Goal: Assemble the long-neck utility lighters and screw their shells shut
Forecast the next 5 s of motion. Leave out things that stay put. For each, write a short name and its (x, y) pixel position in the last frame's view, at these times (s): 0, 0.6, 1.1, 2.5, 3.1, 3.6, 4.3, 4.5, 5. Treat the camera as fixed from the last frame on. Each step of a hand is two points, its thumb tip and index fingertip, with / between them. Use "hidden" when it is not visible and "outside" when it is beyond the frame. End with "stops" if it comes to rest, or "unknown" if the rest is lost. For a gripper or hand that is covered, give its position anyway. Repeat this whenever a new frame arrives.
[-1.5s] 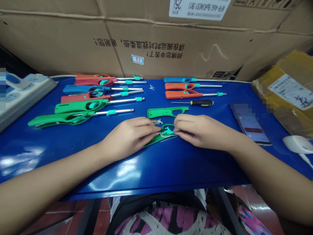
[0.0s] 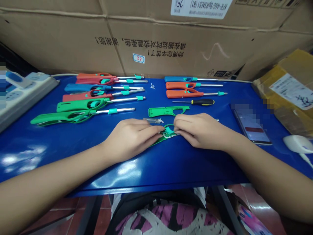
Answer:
left hand: (160, 137)/(163, 130) (160, 141)/(165, 133) (161, 141)/(164, 133) (153, 139)/(163, 133) (153, 137)/(161, 132) (153, 136)/(162, 131) (159, 140)/(166, 134) stops
right hand: (179, 131)/(178, 133) (179, 130)/(179, 133) (179, 130)/(179, 133) (192, 132)/(189, 134) (186, 131)/(188, 134) (185, 130)/(190, 133) (175, 135)/(176, 131) (174, 136)/(176, 136) (175, 133)/(176, 136)

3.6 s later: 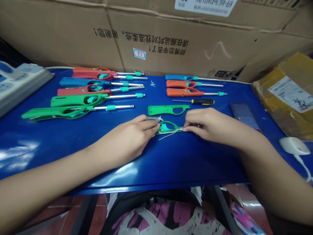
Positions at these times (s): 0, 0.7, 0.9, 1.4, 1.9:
left hand: (152, 135)/(162, 129) (158, 138)/(166, 133) (157, 138)/(166, 134) stops
right hand: (185, 129)/(190, 133) (175, 134)/(176, 130) (174, 134)/(175, 135) (175, 132)/(176, 135) (177, 130)/(175, 135)

